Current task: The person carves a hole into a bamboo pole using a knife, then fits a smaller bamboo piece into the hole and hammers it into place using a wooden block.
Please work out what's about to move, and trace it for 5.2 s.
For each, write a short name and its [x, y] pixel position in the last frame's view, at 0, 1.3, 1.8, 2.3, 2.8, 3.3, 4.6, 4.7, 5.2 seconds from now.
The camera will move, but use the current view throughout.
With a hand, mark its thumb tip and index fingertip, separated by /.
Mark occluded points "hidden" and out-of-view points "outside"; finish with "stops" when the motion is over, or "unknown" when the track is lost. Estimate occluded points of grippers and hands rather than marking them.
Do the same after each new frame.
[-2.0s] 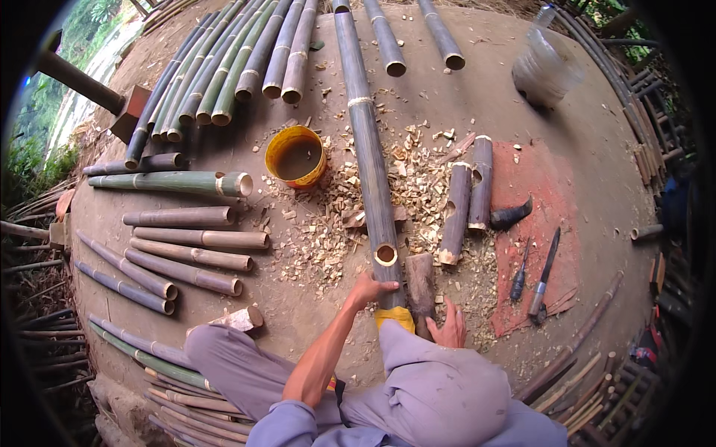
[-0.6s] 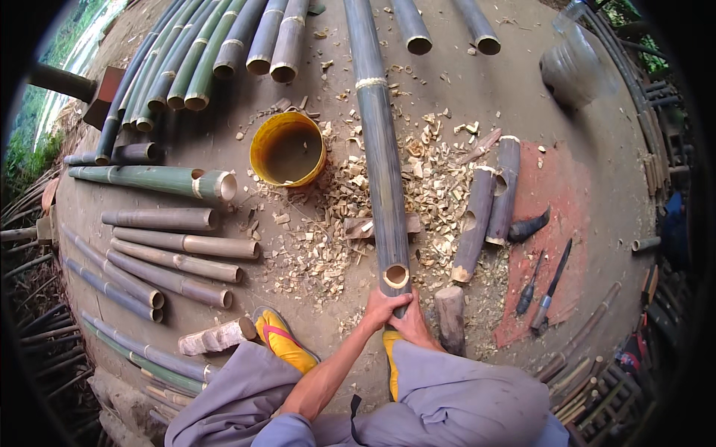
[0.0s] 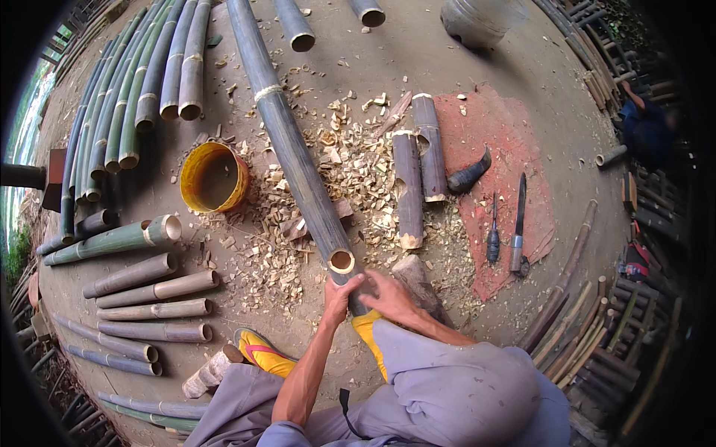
long dark bamboo pole with hole: [293, 156] [298, 149] [307, 158] [288, 141] [302, 179] stops
curved knife with black wrapped handle: [470, 174] [419, 147] [203, 167] [234, 192] [387, 285] [386, 273] [381, 264] [383, 277] [377, 262]
left hand: [357, 276]/[353, 268] [357, 271]/[349, 256] [363, 267]/[354, 253] [353, 279]/[331, 266] [379, 276]/[395, 270] [380, 266]/[391, 260] [374, 261]/[386, 258] [376, 270]/[386, 272] [376, 258]/[385, 257]
right hand: [365, 296]/[371, 268] [414, 172]/[418, 154] [218, 173]/[198, 157] [267, 213]/[243, 173] [414, 297]/[403, 275] [417, 267]/[395, 257] [405, 263]/[396, 254] [399, 285]/[394, 274] [397, 265]/[392, 254]

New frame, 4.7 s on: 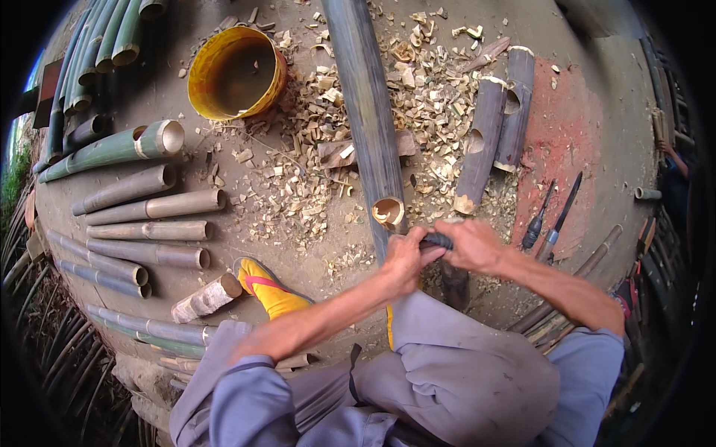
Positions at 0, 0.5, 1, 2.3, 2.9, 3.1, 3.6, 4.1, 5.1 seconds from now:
curved knife with black wrapped handle: [431, 239] [430, 221] [425, 225] [378, 264] [330, 202] [326, 204] [342, 262] [371, 270] [329, 236]
left hand: [424, 227]/[433, 231] [429, 214]/[438, 214] [423, 206]/[434, 215] [379, 293]/[367, 279] [303, 198]/[305, 187] [291, 197]/[296, 186] [329, 277]/[326, 259] [353, 300]/[342, 280] [303, 258]/[300, 241]
right hand: [442, 251]/[440, 235] [449, 228]/[448, 215] [449, 235]/[446, 220] [375, 278]/[363, 271] [336, 217]/[332, 186] [326, 218]/[328, 187] [354, 264]/[340, 252] [366, 276]/[351, 273] [335, 240]/[318, 228]

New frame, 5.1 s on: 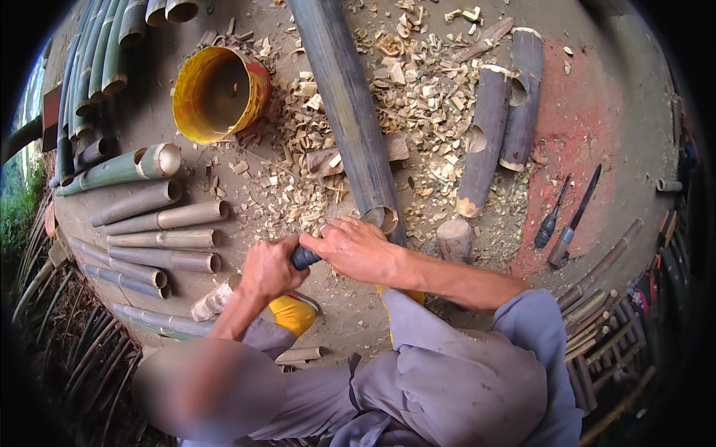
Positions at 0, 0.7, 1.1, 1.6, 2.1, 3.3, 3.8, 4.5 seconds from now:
curved knife with black wrapped handle: [324, 246] [322, 253] [320, 244] [345, 264] [326, 226] [426, 240] [434, 240] [423, 232]
left hand: [302, 267]/[298, 250] [304, 275]/[302, 254] [291, 252]/[296, 237] [338, 289]/[329, 275] [299, 231]/[306, 218] [416, 225]/[439, 218] [422, 229]/[438, 227] [420, 218]/[428, 229]
right hand: [329, 250]/[312, 240] [328, 253]/[313, 246] [334, 255]/[317, 232] [351, 274]/[336, 267] [345, 233]/[327, 214] [463, 252]/[434, 232] [465, 237]/[426, 225] [436, 245]/[421, 213]

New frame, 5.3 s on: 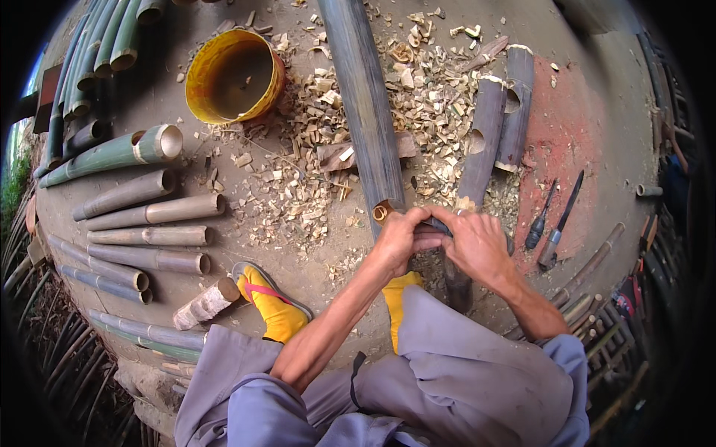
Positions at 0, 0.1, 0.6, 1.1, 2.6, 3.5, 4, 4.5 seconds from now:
curved knife with black wrapped handle: [439, 227] [444, 219] [442, 215] [445, 217] [436, 233] [354, 274] [330, 241] [373, 178]
left hand: [427, 208]/[439, 216] [419, 206]/[434, 208] [416, 207]/[430, 206] [430, 213]/[445, 210] [457, 273]/[458, 252] [352, 301]/[342, 285] [308, 259]/[302, 245] [339, 161]/[335, 160]
right hand: [450, 237]/[436, 211] [449, 225]/[436, 203] [444, 222]/[427, 196] [455, 217]/[439, 210] [438, 252]/[430, 241] [359, 278]/[356, 271] [337, 244]/[325, 236] [360, 188]/[367, 169]

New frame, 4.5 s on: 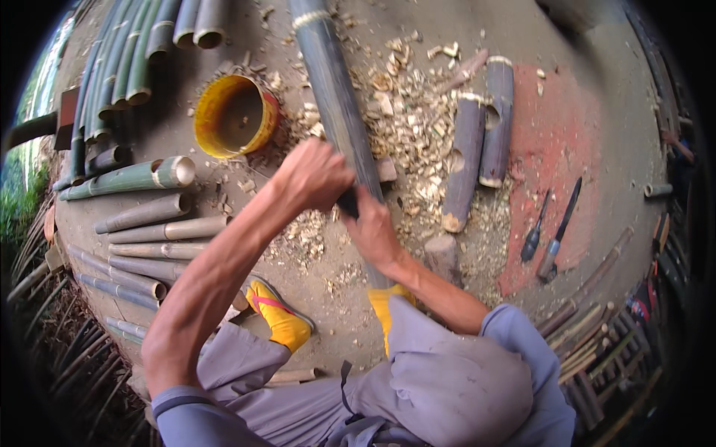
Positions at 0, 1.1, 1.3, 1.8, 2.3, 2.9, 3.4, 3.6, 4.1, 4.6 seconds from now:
curved knife with black wrapped handle: [348, 201] [420, 248] [421, 258] [392, 273] [405, 222] [464, 252] [535, 188] stops
short notched bamboo piece: [463, 162] [463, 162] [463, 162] [463, 162] [463, 162] [463, 162] [463, 162] [466, 163] [419, 227] [397, 288]
left hand: [324, 187]/[320, 187] [409, 240]/[424, 236] [409, 247]/[426, 246] [388, 256]/[398, 270] [389, 221]/[404, 211] [389, 272]/[393, 273] [382, 250]/[382, 246] [393, 255]/[394, 250] [387, 187]/[396, 160] [438, 308]/[400, 282]
right hand: [342, 210]/[347, 193] [445, 256]/[410, 236] [439, 272]/[409, 244] [395, 293]/[387, 258] [414, 222]/[396, 204] [460, 251]/[464, 237] [473, 190]/[504, 172] [440, 208]/[476, 175] [436, 293]/[425, 240] [393, 254]/[393, 219]

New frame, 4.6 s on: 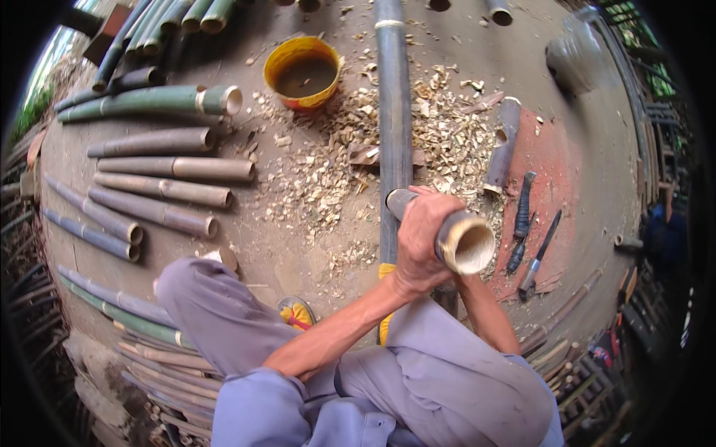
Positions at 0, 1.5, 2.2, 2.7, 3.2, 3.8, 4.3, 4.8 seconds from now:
curved knife with black wrapped handle: [524, 206] [519, 195] [474, 207] [461, 233] [433, 215] [400, 244] [372, 216] [333, 230]
short notched bamboo piece: [439, 227] [434, 218] [434, 200] [295, 156] stops
left hand: [475, 243]/[458, 201] [446, 220]/[449, 210] [449, 242]/[462, 229] [343, 184]/[322, 168] [420, 208]/[432, 206] [402, 230]/[402, 245] [337, 248]/[333, 223] [316, 247]/[317, 233]
right hand: [415, 222]/[419, 192] [513, 200]/[525, 190] [467, 225]/[469, 206] [461, 247]/[449, 211] [449, 215]/[428, 207] [403, 259]/[400, 239] [369, 230]/[365, 192] [343, 235]/[336, 221]

